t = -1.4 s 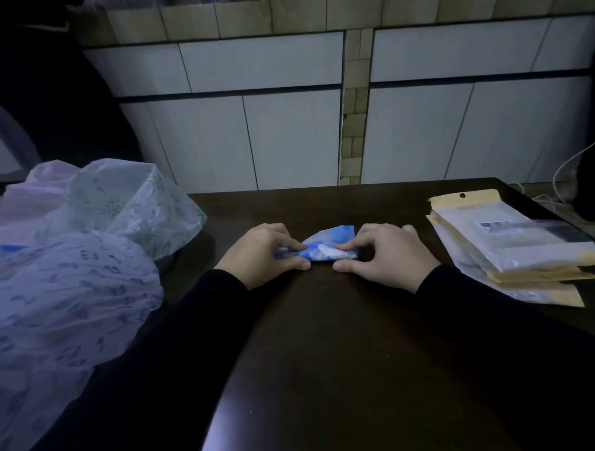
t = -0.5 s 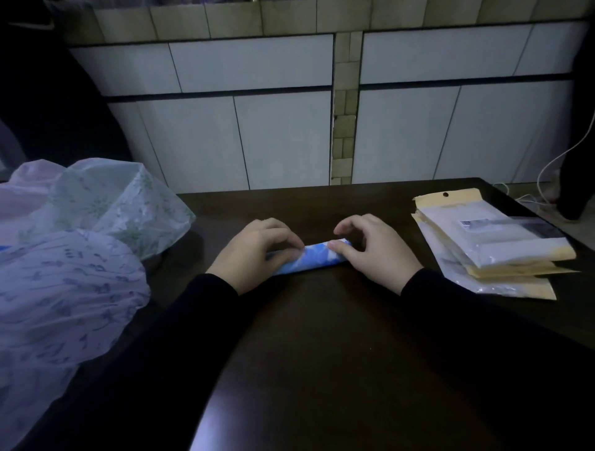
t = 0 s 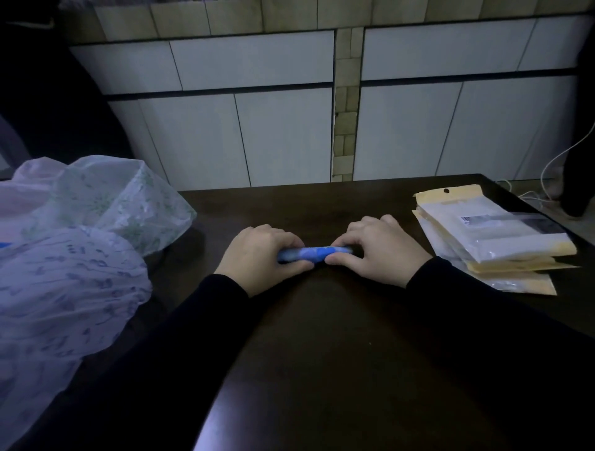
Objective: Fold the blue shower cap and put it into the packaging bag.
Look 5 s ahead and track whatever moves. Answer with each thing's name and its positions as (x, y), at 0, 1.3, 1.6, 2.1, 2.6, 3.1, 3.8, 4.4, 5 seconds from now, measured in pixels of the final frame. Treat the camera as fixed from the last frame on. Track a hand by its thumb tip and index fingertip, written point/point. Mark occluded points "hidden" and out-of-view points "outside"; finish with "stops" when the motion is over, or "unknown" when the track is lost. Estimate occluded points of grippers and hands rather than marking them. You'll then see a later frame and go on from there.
blue shower cap: (314, 254) (353, 224) (338, 212) (290, 201) (291, 200) (268, 241) (268, 250) (267, 248) (267, 244)
white packaging bag with yellow header: (491, 226) (479, 227) (523, 224) (363, 245) (344, 236) (367, 244) (352, 235) (350, 241) (350, 242)
left hand: (315, 262)/(309, 249) (339, 238)/(334, 221) (324, 227)/(320, 213) (281, 215)/(275, 204) (281, 216)/(279, 198) (258, 248)/(259, 239) (272, 251)/(271, 244) (259, 234)/(245, 240) (258, 237)/(259, 240)
right hand: (323, 252)/(323, 238) (461, 246)/(460, 230) (412, 209)/(418, 200) (391, 230)/(354, 219) (309, 267)/(297, 249) (299, 252)/(301, 235) (291, 249)/(292, 227) (289, 254)/(291, 237) (303, 251)/(297, 229)

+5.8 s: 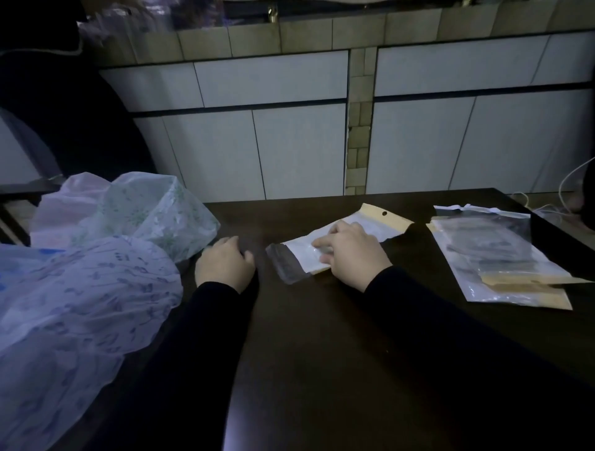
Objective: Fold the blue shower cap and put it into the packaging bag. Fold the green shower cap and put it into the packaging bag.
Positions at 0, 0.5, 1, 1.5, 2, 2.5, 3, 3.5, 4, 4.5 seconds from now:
white packaging bag with yellow header: (339, 240) (295, 212) (299, 198) (265, 194) stops
green shower cap: (151, 213) (151, 213) (151, 213) (160, 205) (168, 190) (215, 166) (278, 168) (309, 234) (304, 237) (329, 266)
left hand: (246, 249)/(239, 242) (245, 249)/(244, 261) (243, 228)/(236, 216) (169, 219)/(153, 208) (139, 194)/(139, 199) (176, 141)/(163, 148) (240, 114)/(239, 133) (274, 180)/(270, 195) (262, 152)/(270, 134) (286, 201)/(285, 229)
right hand: (323, 250)/(312, 238) (307, 228)/(289, 221) (265, 207)/(253, 195) (186, 242)/(183, 200) (173, 218)/(180, 196) (237, 120)/(241, 124) (315, 93)/(309, 116) (327, 181)/(330, 164) (320, 166)/(322, 171) (348, 181)/(345, 188)

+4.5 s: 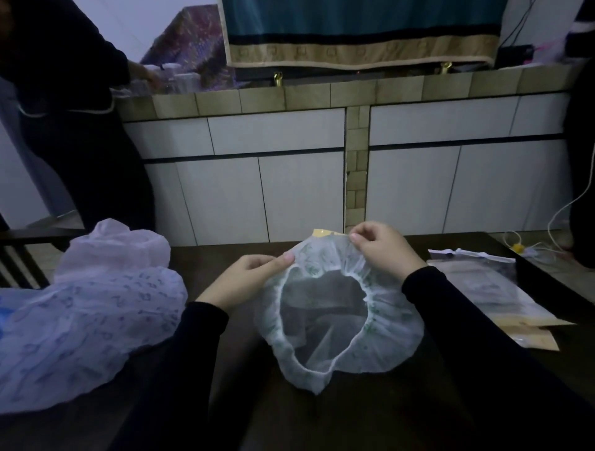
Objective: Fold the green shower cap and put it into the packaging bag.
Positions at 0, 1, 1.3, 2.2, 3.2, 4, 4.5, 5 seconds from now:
green shower cap: (335, 309) (336, 313) (336, 317) (348, 327) (343, 341) (345, 345) (345, 343) (344, 335)
left hand: (298, 253)/(296, 276) (276, 265)/(271, 281) (271, 271)/(278, 288) (311, 337)/(305, 297) (333, 369)/(313, 288) (339, 336)/(295, 294) (335, 362)/(331, 322) (317, 409)/(321, 383)
right hand: (350, 232)/(347, 238) (372, 253)/(369, 263) (366, 259)/(377, 246) (318, 355)/(332, 301) (333, 327)/(353, 298) (336, 313)/(332, 285) (364, 351)/(350, 330) (411, 374)/(402, 372)

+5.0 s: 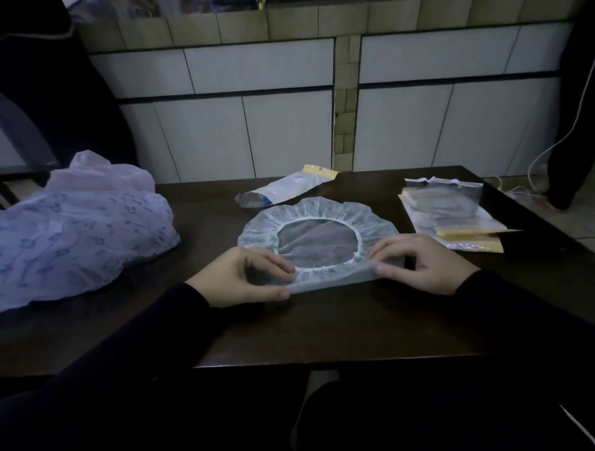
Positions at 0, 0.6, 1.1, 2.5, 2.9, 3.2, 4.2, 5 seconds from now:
green shower cap: (319, 245) (308, 221) (303, 232) (296, 241) (290, 241) (289, 240) (284, 238) (309, 235)
left hand: (291, 295)/(295, 279) (261, 214)/(260, 228) (263, 222)/(258, 218) (263, 219)/(253, 228) (263, 214)/(261, 201) (283, 234)/(278, 221) (263, 255)/(257, 228) (298, 272)/(307, 260)
right hand: (373, 268)/(366, 270) (350, 200)/(349, 210) (335, 206)/(340, 212) (324, 205)/(325, 210) (317, 205)/(321, 207) (291, 209)/(288, 201) (308, 224)/(299, 214) (323, 255)/(324, 255)

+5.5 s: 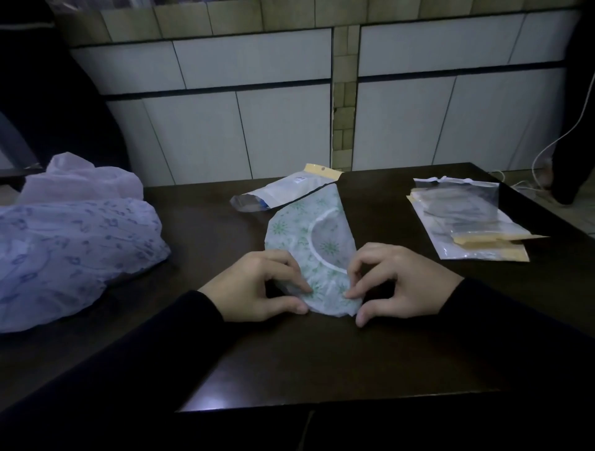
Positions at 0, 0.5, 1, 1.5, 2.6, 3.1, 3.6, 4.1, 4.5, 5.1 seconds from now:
green shower cap: (312, 249) (311, 246) (310, 241) (307, 239) (320, 238) (319, 236) stops
left hand: (309, 306)/(312, 288) (314, 292)/(311, 295) (315, 277)/(312, 282) (314, 295)/(318, 278) (308, 276)/(311, 263) (303, 260)/(299, 270) (305, 259)/(303, 257) (296, 262)/(298, 252) (296, 248)/(294, 245) (301, 258)/(303, 245)
right hand: (350, 316)/(343, 302) (349, 291)/(347, 286) (340, 269)/(347, 277) (349, 294)/(336, 271) (342, 266)/(335, 265) (342, 257)/(341, 263) (338, 255)/(336, 251) (341, 256)/(339, 253) (341, 245)/(338, 244) (334, 252)/(333, 241)

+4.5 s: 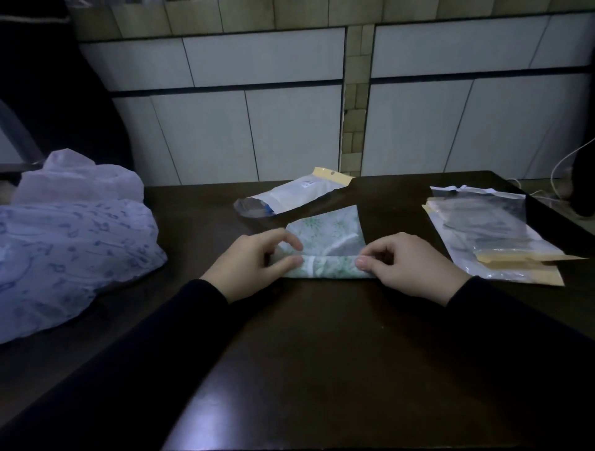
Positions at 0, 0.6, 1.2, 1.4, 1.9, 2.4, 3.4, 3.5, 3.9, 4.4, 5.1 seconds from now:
left hand: (302, 260)/(300, 256) (307, 272)/(310, 256) (307, 251)/(304, 246) (304, 250)/(310, 246) (303, 257)/(307, 248) (303, 248)/(304, 244) (318, 263)/(323, 246) (313, 262)/(320, 251) (308, 249)/(308, 248) (310, 245)/(316, 244) (324, 250)/(327, 238)
right hand: (351, 258)/(348, 256) (344, 266)/(342, 253) (347, 242)/(345, 238) (344, 244)/(338, 240) (345, 246)/(341, 238) (348, 238)/(347, 234) (342, 254)/(341, 244) (342, 255)/(343, 251) (339, 235)/(343, 242) (339, 253)/(335, 236) (346, 240)/(339, 225)

